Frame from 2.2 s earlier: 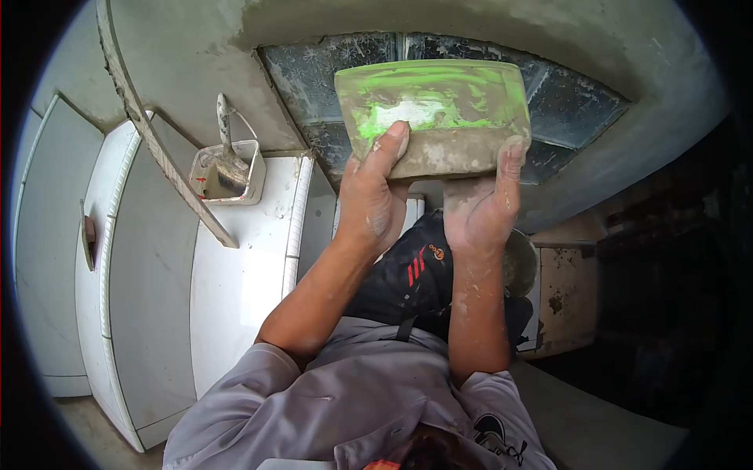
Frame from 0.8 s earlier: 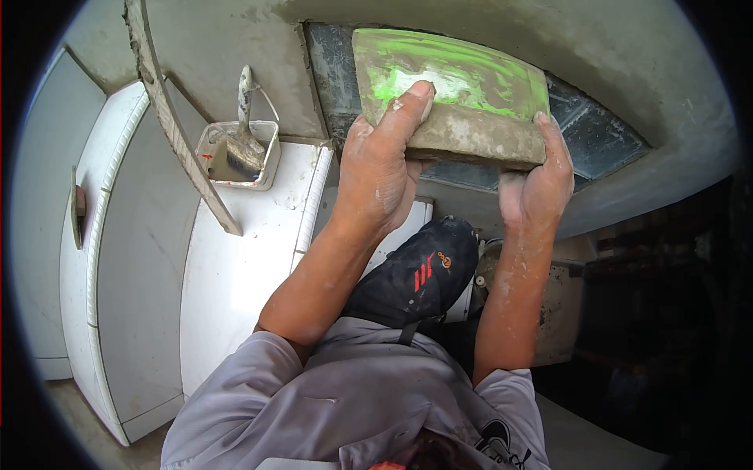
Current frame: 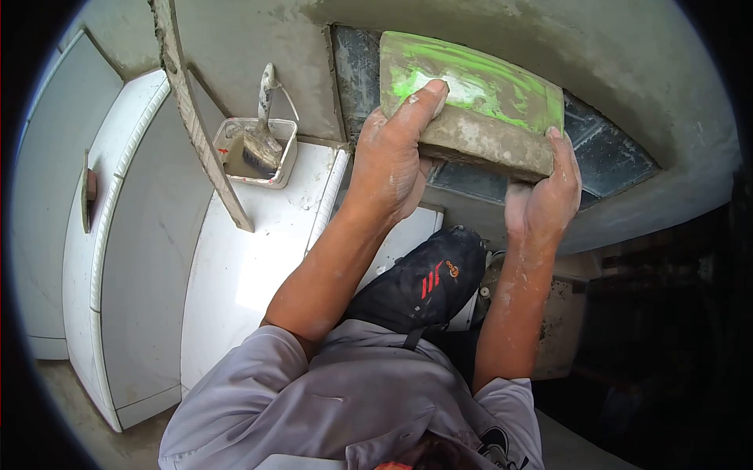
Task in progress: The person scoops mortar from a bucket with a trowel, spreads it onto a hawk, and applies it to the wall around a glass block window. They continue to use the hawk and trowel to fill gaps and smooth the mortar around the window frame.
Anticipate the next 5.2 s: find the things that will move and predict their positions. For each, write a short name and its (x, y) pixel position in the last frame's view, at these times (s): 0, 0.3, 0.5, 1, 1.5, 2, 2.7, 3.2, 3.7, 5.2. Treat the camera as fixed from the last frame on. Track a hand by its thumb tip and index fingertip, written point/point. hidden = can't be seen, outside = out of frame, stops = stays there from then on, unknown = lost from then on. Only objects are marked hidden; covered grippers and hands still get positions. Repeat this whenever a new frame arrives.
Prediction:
green plastic mortar hawk: (473, 103) (473, 103) (479, 106) (468, 112) (425, 92) (420, 89) (421, 89) (410, 86) (457, 98) (552, 266)
left hand: (432, 80)/(446, 83) (433, 82)/(446, 82) (438, 82)/(448, 83) (435, 107)/(442, 99) (374, 79)/(393, 79) (368, 74)/(385, 73) (371, 79)/(389, 78) (354, 70)/(376, 71) (410, 77)/(426, 79) (545, 286)/(543, 271)
right hand: (557, 130)/(544, 112) (557, 133)/(544, 112) (557, 137)/(546, 117) (547, 146)/(541, 133) (513, 121)/(503, 102) (508, 116)/(496, 97) (510, 121)/(500, 102) (498, 113)/(488, 95) (538, 127)/(530, 108) (558, 299)/(559, 278)

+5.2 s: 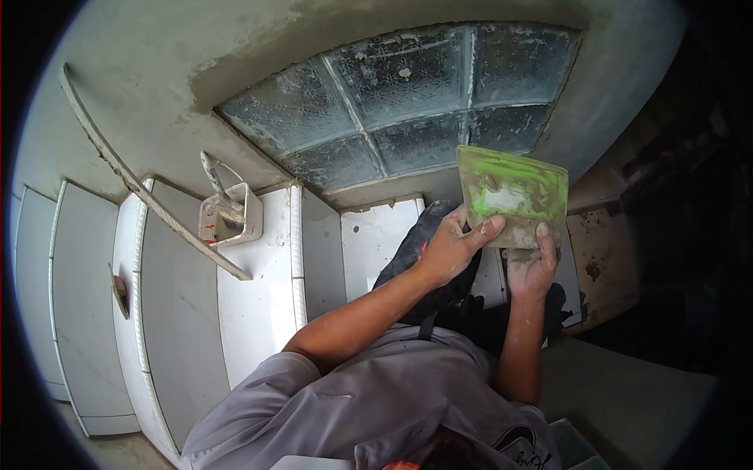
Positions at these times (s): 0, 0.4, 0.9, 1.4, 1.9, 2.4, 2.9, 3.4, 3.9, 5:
green plastic mortar hawk: (513, 197) (543, 217) (532, 222) (513, 241) (511, 241) (509, 238) (516, 234) stops
small mortar-covered trowel: hidden hidden hidden (524, 265) (518, 247) (511, 244) (539, 261) stops
left hand: (502, 222)/(500, 207) (517, 243)/(512, 233) (513, 227)/(512, 224) (503, 219)/(502, 225) (503, 221)/(499, 230) (503, 216)/(497, 226) (502, 205)/(504, 216) (507, 202)/(512, 212) (507, 202)/(510, 212) (508, 208)/(515, 219)
right hand: (542, 229)/(539, 206) (551, 241)/(551, 227) (506, 261)/(508, 250) (532, 265)/(533, 266) (526, 236)/(528, 239) (529, 242)/(525, 243) (564, 265)/(561, 256) (569, 268)/(565, 255) (569, 266)/(566, 253) (551, 251)/(550, 256)

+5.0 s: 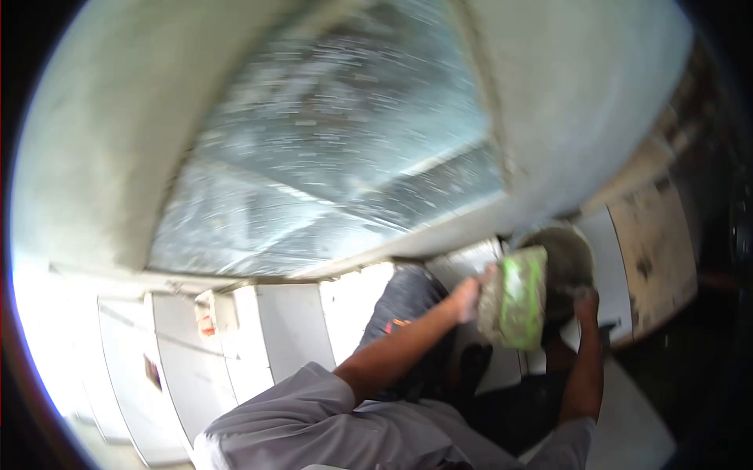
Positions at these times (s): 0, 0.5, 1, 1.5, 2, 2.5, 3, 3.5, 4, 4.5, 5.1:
green plastic mortar hawk: (514, 297) (465, 319) (206, 345) (104, 283) (111, 245) (113, 273) (112, 276) (101, 275) (116, 288) (116, 302) (115, 308)
small mortar-covered trowel: (568, 290) (565, 284) (561, 278) (557, 272) stops
left hand: (494, 266)/(509, 273) (416, 295)/(448, 285) (203, 373)/(217, 334) (180, 382)/(193, 351) (203, 354)/(213, 332) (228, 334)/(240, 315) (176, 307)/(188, 290) (161, 302)/(173, 284) stops
right hand: (576, 287)/(575, 292) (586, 315)/(594, 302) (265, 401)/(225, 382) (89, 310)/(70, 282) (86, 262)/(65, 228) (97, 290)/(81, 259) (100, 290)/(85, 264) (86, 286)/(67, 258) (102, 293)/(91, 274) (109, 309)/(97, 290) (107, 314)/(94, 293)

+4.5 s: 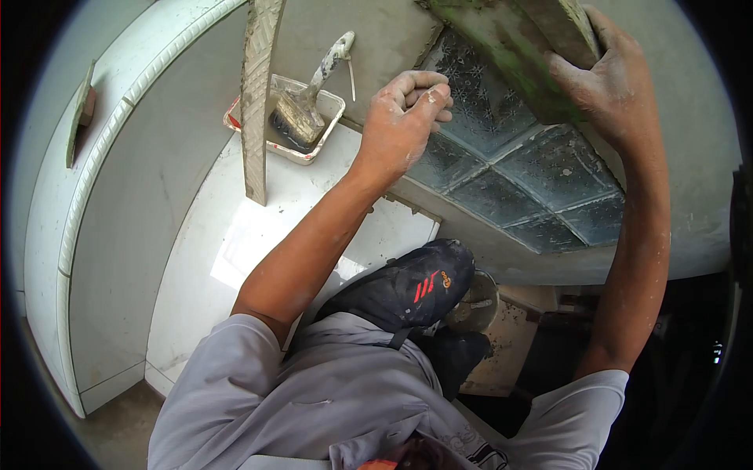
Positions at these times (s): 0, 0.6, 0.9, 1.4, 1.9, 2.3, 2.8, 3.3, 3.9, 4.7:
green plastic mortar hawk: (518, 41) (520, 44) (579, 55) (628, 133) (620, 148) (636, 155) (628, 165) (640, 187) (661, 213) (614, 285)
left hand: (449, 86)/(443, 84) (447, 86)/(441, 84) (436, 81)/(431, 76) (439, 90)/(435, 85) (454, 100)/(449, 94) (439, 92)/(434, 85) (447, 106)/(441, 96) (480, 129)/(473, 118) (511, 158)/(506, 147) (575, 290)/(569, 279)
right hand: (554, 61)/(569, 32) (551, 52)/(565, 17) (562, 37)/(579, 5) (639, 120)/(661, 111) (643, 186)/(660, 162) (657, 175)/(678, 155) (658, 192)/(674, 169) (666, 212)/(679, 188) (683, 235)/(695, 218) (626, 310)/(640, 299)

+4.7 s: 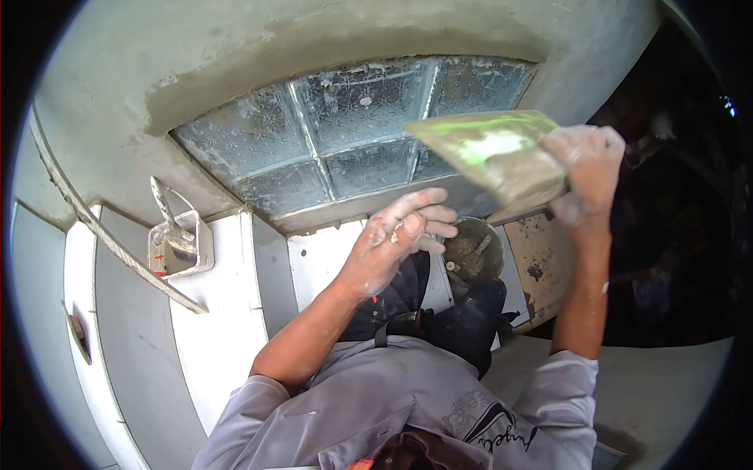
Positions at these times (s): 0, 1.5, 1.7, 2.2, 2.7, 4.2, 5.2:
green plastic mortar hawk: (494, 155) (501, 104) (502, 100) (493, 99) (484, 98) (356, 108) (264, 132)
left hand: (417, 213)/(437, 195) (505, 120)/(505, 116) (510, 113)/(508, 110) (498, 107)/(499, 105) (479, 110)/(484, 109) (312, 134)/(336, 123) (212, 168)/(240, 152)
right hand: (547, 165)/(545, 140) (560, 101)/(552, 89) (564, 97)/(552, 85) (559, 95)/(548, 84) (553, 96)/(543, 84) (439, 94)/(446, 81) (321, 121)/(352, 91)

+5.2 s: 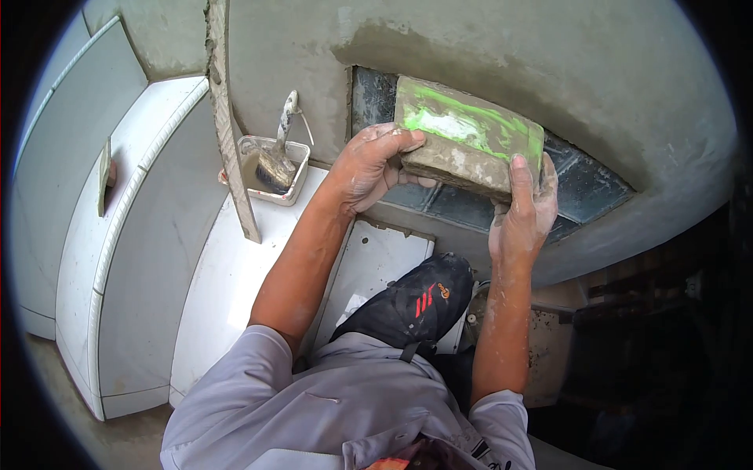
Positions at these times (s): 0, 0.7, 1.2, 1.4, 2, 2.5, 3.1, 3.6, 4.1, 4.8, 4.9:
green plastic mortar hawk: (468, 135) (419, 120) (451, 131) (476, 138) (439, 150) (409, 128) (423, 126) (479, 144) (539, 168) (419, 133) (410, 126)
left hand: (417, 131)/(434, 133) (352, 119)/(374, 119) (387, 124)/(404, 126) (425, 135)/(441, 137) (386, 155)/(403, 150) (350, 123)/(370, 124) (359, 116)/(379, 119) (425, 128)/(442, 134) (511, 167)/(515, 164) (359, 136)/(379, 131) (350, 128)/(370, 126)
right hand: (520, 160)/(533, 148) (462, 142)/(493, 130) (494, 154)/(517, 144) (525, 167)/(541, 155) (487, 194)/(498, 168) (457, 159)/(472, 139) (473, 153)/(481, 136) (529, 177)/(530, 157) (585, 205)/(581, 189) (468, 169)/(475, 147) (459, 162)/(468, 143)

